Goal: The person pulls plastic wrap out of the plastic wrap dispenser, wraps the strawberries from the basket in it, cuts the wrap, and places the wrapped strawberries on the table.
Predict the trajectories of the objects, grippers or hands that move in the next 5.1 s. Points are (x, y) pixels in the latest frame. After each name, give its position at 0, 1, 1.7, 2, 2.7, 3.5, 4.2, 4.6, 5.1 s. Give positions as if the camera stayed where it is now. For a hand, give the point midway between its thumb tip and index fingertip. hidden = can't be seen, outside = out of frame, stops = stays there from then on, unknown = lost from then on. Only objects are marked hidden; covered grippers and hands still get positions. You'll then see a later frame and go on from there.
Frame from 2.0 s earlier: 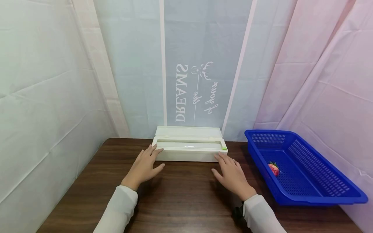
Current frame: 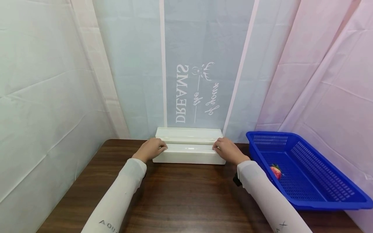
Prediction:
clear plastic wrap sheet: (189, 148) (190, 147) (190, 147) (190, 146) (190, 145) (190, 144) (190, 142) stops
left hand: (169, 150) (169, 147) (169, 144) (169, 143) (168, 141) (167, 138) (167, 135) (167, 134) (167, 132)
right hand: (217, 150) (216, 148) (217, 146) (216, 144) (217, 143) (219, 140) (219, 136) (219, 134) (220, 132)

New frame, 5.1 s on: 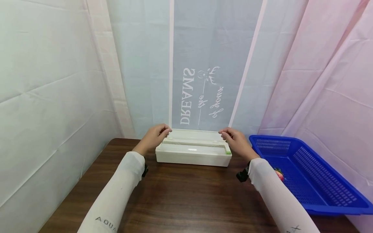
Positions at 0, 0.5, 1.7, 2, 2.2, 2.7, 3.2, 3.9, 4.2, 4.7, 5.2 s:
clear plastic wrap sheet: (195, 141) (195, 140) (195, 137) (195, 137) (195, 136) (196, 136) (196, 134) (196, 133) stops
left hand: (172, 132) (173, 129) (172, 125) (172, 124) (172, 123) (172, 121) (172, 119) (172, 116) (172, 114) (172, 112) (171, 111)
right hand: (224, 134) (225, 132) (226, 128) (226, 127) (227, 126) (228, 125) (229, 123) (230, 121) (230, 120) (231, 118) (231, 116)

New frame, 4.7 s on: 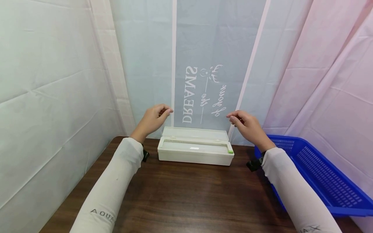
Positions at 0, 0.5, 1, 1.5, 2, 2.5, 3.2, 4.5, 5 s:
clear plastic wrap sheet: (198, 131) (198, 130) (198, 129) (198, 128) (198, 127) (198, 126) (199, 125) stops
left hand: (174, 111) (173, 110) (173, 108) (173, 106) (173, 104) (173, 102) (172, 99) (172, 95) (172, 94)
right hand: (233, 117) (233, 115) (234, 113) (235, 111) (235, 109) (237, 107) (238, 105) (239, 100) (240, 98)

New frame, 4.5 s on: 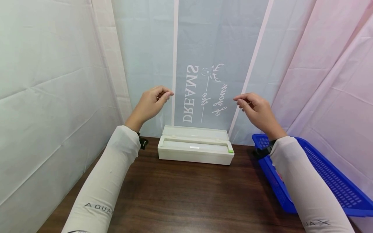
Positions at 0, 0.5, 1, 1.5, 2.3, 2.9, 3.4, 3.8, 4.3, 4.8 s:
clear plastic wrap sheet: (200, 122) (200, 121) (200, 120) (200, 119) (200, 121) (201, 121) (202, 125) (201, 130) (200, 138) (201, 145)
left hand: (173, 94) (173, 93) (173, 91) (172, 89) (173, 91) (173, 94) (171, 99) (169, 107) (169, 123) (169, 134)
right hand: (240, 99) (241, 98) (242, 96) (243, 95) (245, 95) (248, 99) (248, 106) (250, 115) (249, 130) (249, 140)

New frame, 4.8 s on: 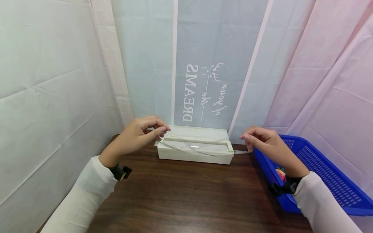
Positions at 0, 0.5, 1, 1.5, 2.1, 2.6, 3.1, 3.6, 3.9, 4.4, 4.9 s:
clear plastic wrap sheet: (200, 144) (200, 154) (199, 163) (199, 170) (195, 176) (194, 180) (194, 183) stops
left hand: (168, 133) (168, 147) (171, 163) (172, 174) (173, 189) (171, 200) (171, 204) (170, 199) (172, 179) (177, 163) (176, 164)
right hand: (249, 139) (243, 154) (238, 168) (234, 177) (227, 193) (227, 201) (226, 202) (226, 199) (224, 178) (215, 166) (220, 166)

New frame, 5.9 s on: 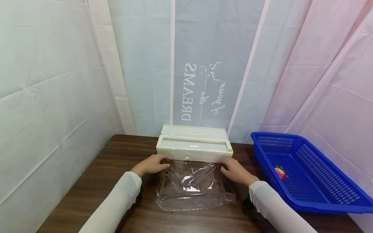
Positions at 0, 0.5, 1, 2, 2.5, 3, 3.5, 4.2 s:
left hand: (172, 164) (169, 165) (167, 164) (164, 160) (166, 162) (172, 168) (177, 173) (181, 182)
right hand: (222, 167) (223, 168) (225, 169) (230, 165) (228, 166) (233, 163) (248, 154) (277, 148)

